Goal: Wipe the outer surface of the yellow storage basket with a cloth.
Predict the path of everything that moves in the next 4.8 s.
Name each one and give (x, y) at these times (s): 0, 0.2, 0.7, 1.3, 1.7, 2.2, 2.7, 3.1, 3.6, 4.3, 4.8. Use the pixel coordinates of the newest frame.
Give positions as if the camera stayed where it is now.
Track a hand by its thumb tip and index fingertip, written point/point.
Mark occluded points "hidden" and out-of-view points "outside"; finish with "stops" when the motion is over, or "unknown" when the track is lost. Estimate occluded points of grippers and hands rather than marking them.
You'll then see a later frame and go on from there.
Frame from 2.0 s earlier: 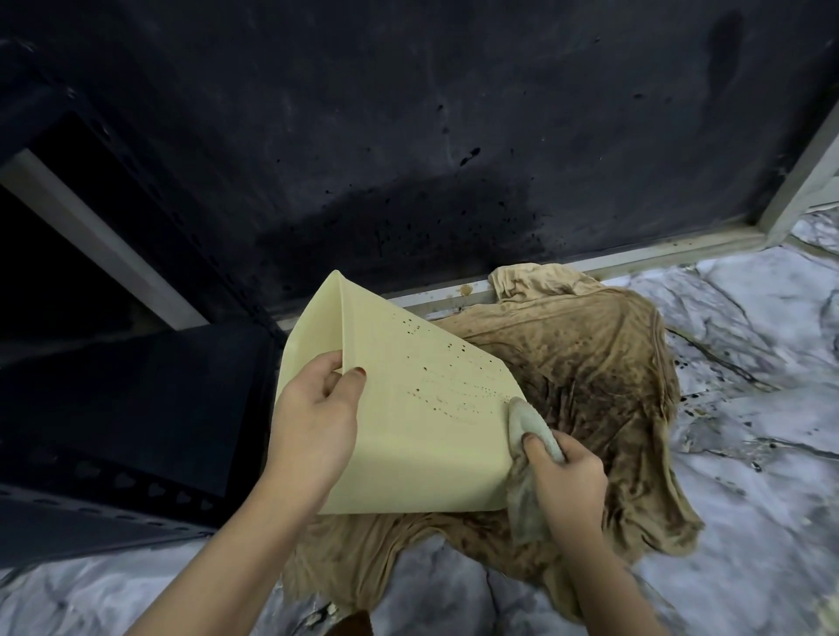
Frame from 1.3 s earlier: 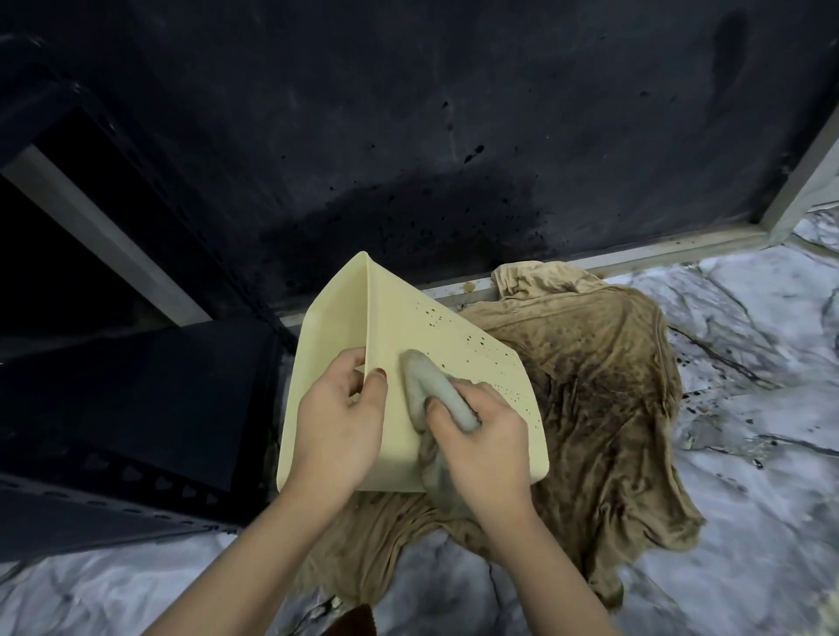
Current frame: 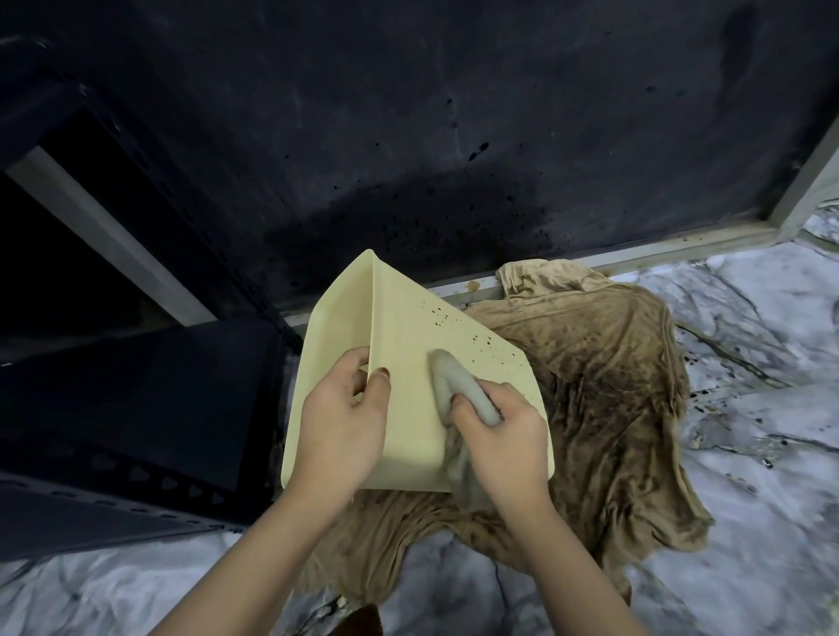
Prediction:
yellow plastic storage basket: (410, 387) (410, 387) (415, 388) (414, 391) (418, 401) (425, 399) (421, 400) (423, 401) (423, 422) stops
small gray-green cloth: (460, 409) (509, 423) (554, 458) (464, 405) (497, 398) (560, 455) (449, 390) (508, 404) (500, 427) (534, 396) (531, 439)
left hand: (380, 366)/(399, 354) (380, 365)/(400, 349) (389, 385)/(409, 316) (387, 362)/(403, 338) (395, 370)/(414, 351) (394, 368)/(414, 348) (391, 364)/(408, 344) (395, 371)/(413, 350) (390, 342)/(404, 334) (384, 351)/(403, 350) (381, 349)/(397, 348)
right hand: (460, 401)/(449, 400) (509, 411)/(503, 420) (556, 446)/(549, 447) (467, 411)/(456, 399) (498, 376)/(491, 383) (570, 441)/(556, 451) (453, 393)/(440, 376) (514, 383)/(506, 399) (510, 420)/(497, 407) (540, 374)/(530, 386) (540, 444)/(538, 418)

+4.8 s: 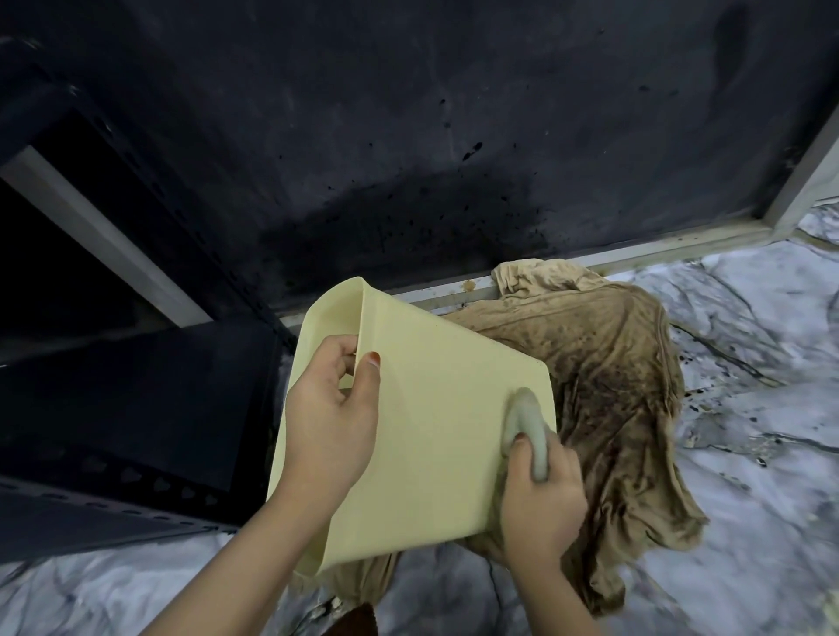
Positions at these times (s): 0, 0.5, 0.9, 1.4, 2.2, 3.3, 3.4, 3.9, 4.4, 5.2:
yellow plastic storage basket: (409, 428) (412, 426) (417, 426) (412, 424) (401, 409) (401, 399) (402, 398) (402, 400) (403, 400) (389, 407)
small gray-green cloth: (523, 439) (460, 364) (552, 390) (555, 444) (512, 436) (572, 413) (553, 408) (495, 394) (567, 417) (550, 424)
left hand: (372, 350)/(387, 348) (384, 353)/(400, 352) (392, 352)/(413, 350) (380, 358)/(412, 326) (378, 336)/(402, 337) (379, 357)/(414, 347) (379, 356)/(415, 348) (378, 359)/(405, 360) (368, 367)/(383, 317) (356, 331)/(385, 318)
right hand: (531, 444)/(531, 418) (467, 345)/(465, 328) (558, 369)/(551, 384) (567, 433)/(553, 438) (518, 428)/(516, 410) (576, 385)/(570, 394) (556, 381)/(551, 381) (496, 366)/(491, 390) (572, 394)/(563, 402) (555, 410)/(549, 401)

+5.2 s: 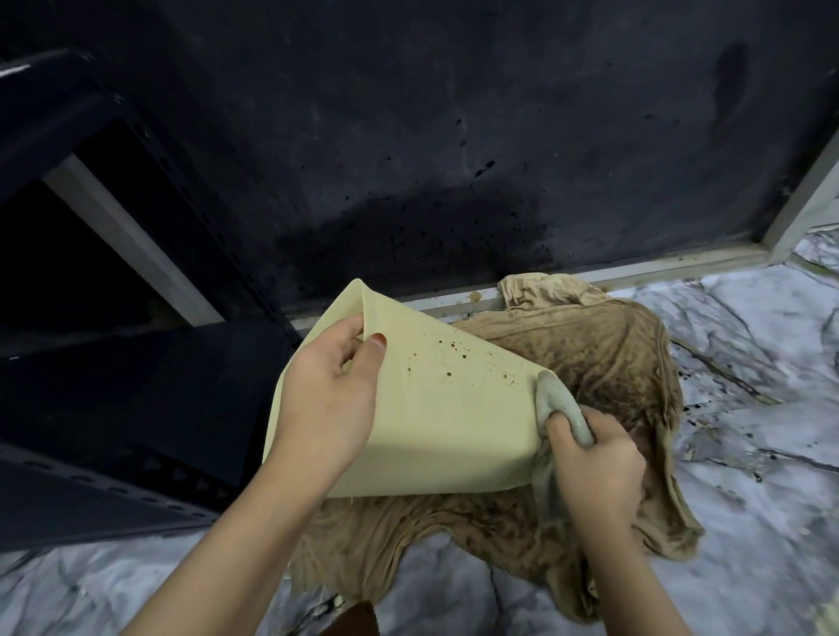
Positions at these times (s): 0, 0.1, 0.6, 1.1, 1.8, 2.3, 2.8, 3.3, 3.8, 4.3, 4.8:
yellow plastic storage basket: (409, 403) (412, 402) (417, 398) (415, 398) (422, 397) (418, 396) (422, 395) (439, 395) (484, 411) (504, 428) (509, 436)
small gray-green cloth: (554, 429) (530, 426) (447, 378) (569, 438) (494, 366) (577, 429) (442, 343) (581, 404) (535, 316) (601, 369) (636, 430)
left hand: (380, 331)/(409, 319) (376, 331)/(404, 320) (383, 333)/(418, 326) (379, 333)/(408, 317) (399, 333)/(423, 335) (385, 331)/(397, 328) (392, 331)/(411, 338) (403, 326)/(411, 331) (466, 344)/(466, 354) (520, 419)/(520, 416) (449, 454)/(406, 476)
right hand: (560, 415)/(554, 407) (534, 412)/(527, 401) (447, 357)/(439, 352) (578, 418)/(573, 413) (499, 340)/(492, 349) (588, 412)/(576, 416) (444, 318)/(437, 311) (581, 384)/(575, 396) (534, 278)/(531, 304) (569, 332)/(587, 340) (610, 402)/(637, 426)

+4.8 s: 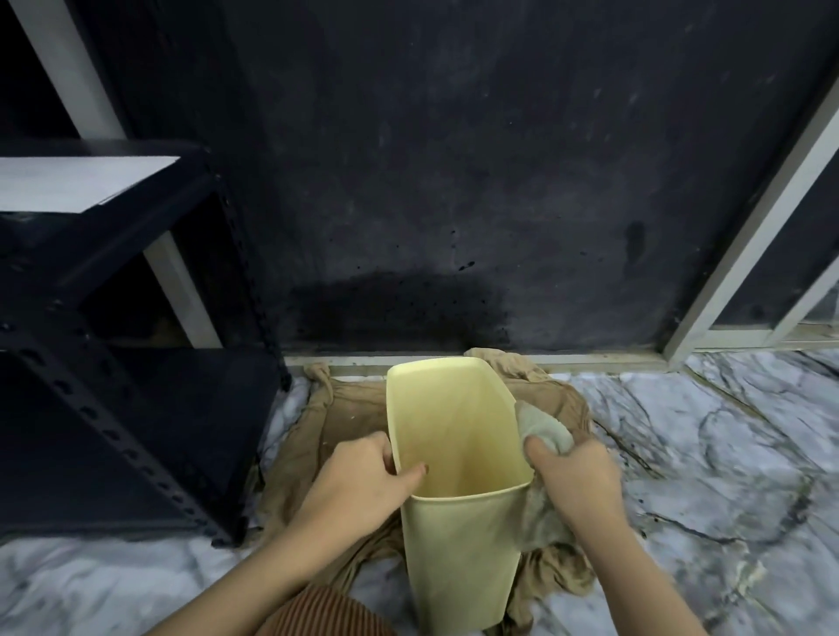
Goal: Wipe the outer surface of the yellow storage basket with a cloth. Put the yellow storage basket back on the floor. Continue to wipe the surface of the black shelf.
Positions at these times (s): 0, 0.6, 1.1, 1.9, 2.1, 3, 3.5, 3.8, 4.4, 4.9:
yellow plastic storage basket: (459, 479) (443, 419) (432, 416) (430, 412) stops
small gray-green cloth: (543, 459) (524, 441) (489, 411) (527, 437) (543, 490) (553, 505) (515, 483) (551, 380) outside hidden
left hand: (424, 459)/(394, 471) (390, 430)/(385, 433) (381, 403)/(381, 406) (403, 410)/(384, 393) (417, 476)/(401, 424) (423, 502)/(406, 451) (430, 462)/(410, 438) (435, 347)/(407, 343) outside unknown
right hand: (529, 439)/(544, 456) (510, 437)/(517, 439) (481, 405)/(485, 401) (502, 415)/(519, 416) (510, 471)/(528, 467) (523, 493)/(550, 489) (487, 450)/(500, 455) (517, 341)/(530, 355) outside unknown

